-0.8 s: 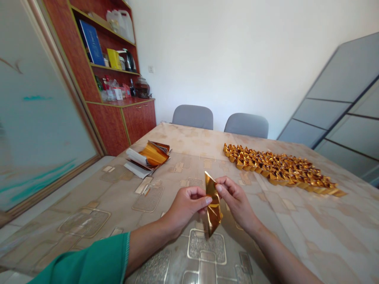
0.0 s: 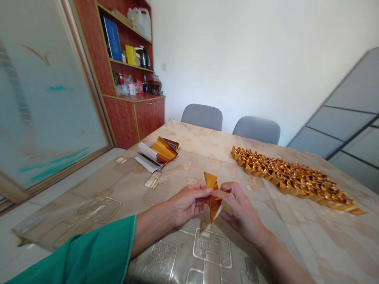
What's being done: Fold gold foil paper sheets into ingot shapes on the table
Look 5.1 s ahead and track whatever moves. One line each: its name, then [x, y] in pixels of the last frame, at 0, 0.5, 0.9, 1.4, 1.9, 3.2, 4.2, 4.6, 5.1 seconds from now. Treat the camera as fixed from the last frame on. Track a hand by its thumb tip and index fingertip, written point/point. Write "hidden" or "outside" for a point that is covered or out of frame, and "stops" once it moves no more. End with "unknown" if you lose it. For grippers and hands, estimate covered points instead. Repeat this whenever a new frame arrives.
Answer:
folded gold foil ingot: [213, 197] [213, 197] [213, 191] [214, 186] [213, 185] [211, 185] [211, 186] [210, 185] [212, 187]
right hand: [219, 208]/[209, 194] [219, 210]/[210, 205] [220, 208]/[214, 205] [219, 193]/[224, 200] [218, 194]/[222, 194] [221, 194]/[222, 199] [221, 196]/[220, 197] [222, 194]/[221, 187] [226, 188]/[216, 194]

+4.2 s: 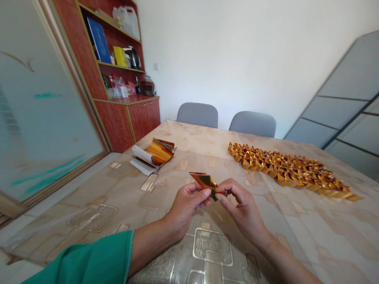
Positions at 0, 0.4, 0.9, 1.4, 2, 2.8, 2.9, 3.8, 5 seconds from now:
folded gold foil ingot: [207, 185] [206, 184] [209, 186] [212, 189] [214, 185] [212, 194] [213, 194] [212, 187] [214, 187]
left hand: [214, 191]/[211, 189] [211, 190]/[209, 187] [212, 190]/[202, 188] [216, 196]/[208, 196] [209, 187]/[208, 189] [212, 192]/[205, 191] [212, 192]/[204, 192] [216, 194]/[208, 195] [217, 196]/[210, 194]
right hand: [218, 194]/[217, 196] [219, 192]/[218, 185] [223, 186]/[214, 193] [215, 193]/[216, 198] [226, 182]/[220, 192] [217, 204]/[212, 201] [218, 204]/[211, 199] [216, 192]/[221, 200] [216, 195]/[219, 201]

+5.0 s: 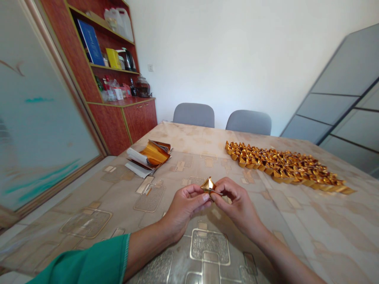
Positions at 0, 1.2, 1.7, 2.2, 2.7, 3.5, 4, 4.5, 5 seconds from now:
left hand: [212, 196]/[206, 194] [208, 190]/[204, 186] [207, 187]/[207, 183] [213, 195]/[216, 189] [213, 196]/[216, 194] [212, 193]/[209, 193] [209, 191]/[207, 192] stops
right hand: [212, 194]/[215, 201] [215, 190]/[217, 192] [216, 193]/[215, 187] [215, 192]/[221, 199] [210, 196]/[215, 202] [213, 194]/[218, 192] [213, 193]/[217, 190] [214, 192]/[216, 196] [213, 194]/[213, 196]

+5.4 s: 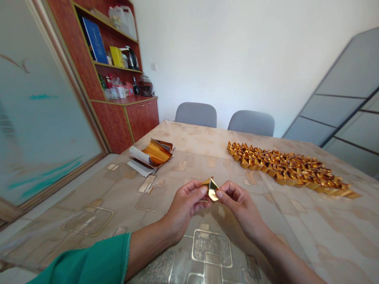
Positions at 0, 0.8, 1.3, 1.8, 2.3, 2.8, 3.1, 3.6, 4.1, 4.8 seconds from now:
folded gold foil ingot: [212, 190] [214, 197] [216, 199] [215, 200] [215, 203] [215, 202] [214, 203] [215, 198] [214, 196] [215, 202]
left hand: [209, 188]/[208, 188] [214, 194]/[209, 196] [212, 190]/[214, 193] [214, 192]/[215, 197] [214, 195]/[215, 195] [213, 193]/[213, 194] [214, 195]/[212, 194] [214, 195]/[212, 195] [215, 199]/[211, 200] [214, 202]/[210, 205]
right hand: [217, 192]/[220, 199] [215, 194]/[217, 199] [214, 196]/[216, 205] [214, 197]/[217, 207] [211, 201]/[215, 210] [211, 200]/[216, 207] [211, 199]/[215, 207] [213, 195]/[215, 203] [214, 194]/[217, 201] [214, 191]/[216, 203]

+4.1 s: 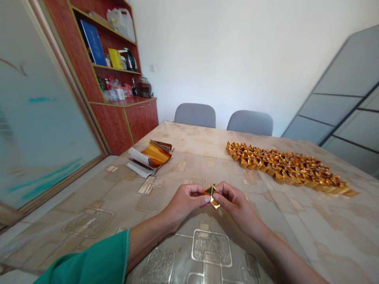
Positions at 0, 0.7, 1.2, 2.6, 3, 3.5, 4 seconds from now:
folded gold foil ingot: [213, 196] [214, 202] [213, 198] [217, 199] [219, 203] [217, 202] [215, 204]
left hand: [214, 199]/[210, 200] [213, 202]/[209, 205] [216, 201]/[210, 202] [215, 196]/[211, 198] [215, 203]/[215, 204] [210, 201]/[208, 199] [211, 198]/[211, 189]
right hand: [213, 194]/[216, 201] [213, 191]/[215, 203] [212, 190]/[216, 202] [220, 190]/[213, 200] [224, 196]/[219, 208] [221, 195]/[215, 202] [219, 194]/[217, 203]

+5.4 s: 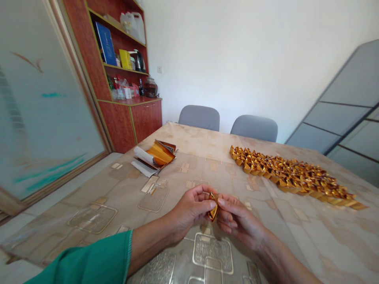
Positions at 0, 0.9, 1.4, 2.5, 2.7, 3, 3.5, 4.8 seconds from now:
folded gold foil ingot: [213, 207] [214, 207] [211, 202] [214, 205] [214, 205] [213, 203] [212, 204] [280, 183]
left hand: [220, 205]/[215, 196] [217, 203]/[216, 190] [216, 200]/[215, 191] [217, 197]/[220, 195] [216, 204]/[220, 195] [215, 200]/[220, 193] [216, 201]/[218, 195] [211, 196]/[213, 190]
right hand: [219, 200]/[219, 208] [219, 202]/[214, 203] [222, 204]/[216, 205] [220, 202]/[213, 200] [219, 203]/[213, 200] [219, 200]/[216, 199] [217, 197]/[216, 205] [279, 184]/[275, 184]

